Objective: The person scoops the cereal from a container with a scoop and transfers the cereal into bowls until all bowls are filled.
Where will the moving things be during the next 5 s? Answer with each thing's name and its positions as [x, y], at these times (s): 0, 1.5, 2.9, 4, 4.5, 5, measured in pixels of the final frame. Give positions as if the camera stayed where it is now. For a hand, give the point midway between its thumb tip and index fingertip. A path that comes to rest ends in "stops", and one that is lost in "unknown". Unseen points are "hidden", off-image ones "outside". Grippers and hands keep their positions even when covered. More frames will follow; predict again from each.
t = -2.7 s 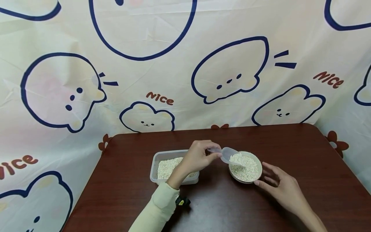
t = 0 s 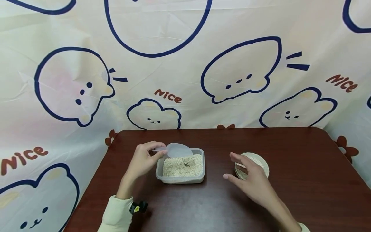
translucent plastic scoop: [175, 151] [175, 168] [181, 167] [172, 156] [188, 150] [208, 149]
left hand: [164, 151] [166, 167] [174, 167] [161, 157] [175, 151] [196, 149]
right hand: [223, 165] [196, 171] [197, 170] [200, 169] [214, 166] [237, 164]

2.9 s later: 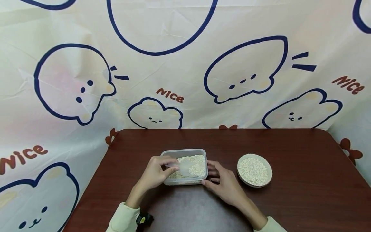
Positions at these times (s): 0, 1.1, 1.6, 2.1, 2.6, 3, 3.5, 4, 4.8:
translucent plastic scoop: [183, 168] [174, 156] [190, 151] [211, 150] [232, 152] [241, 155] [243, 157] [244, 154] [233, 150]
left hand: [176, 168] [162, 158] [177, 152] [199, 150] [221, 151] [231, 153] [234, 155] [235, 151] [221, 149]
right hand: [199, 171] [202, 170] [217, 167] [240, 166] [262, 167] [266, 169] [263, 174] [264, 173] [266, 172]

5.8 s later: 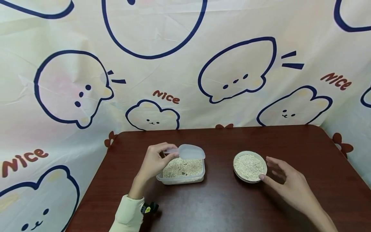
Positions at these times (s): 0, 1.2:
translucent plastic scoop: [187, 152] [175, 165]
left hand: [175, 153] [165, 165]

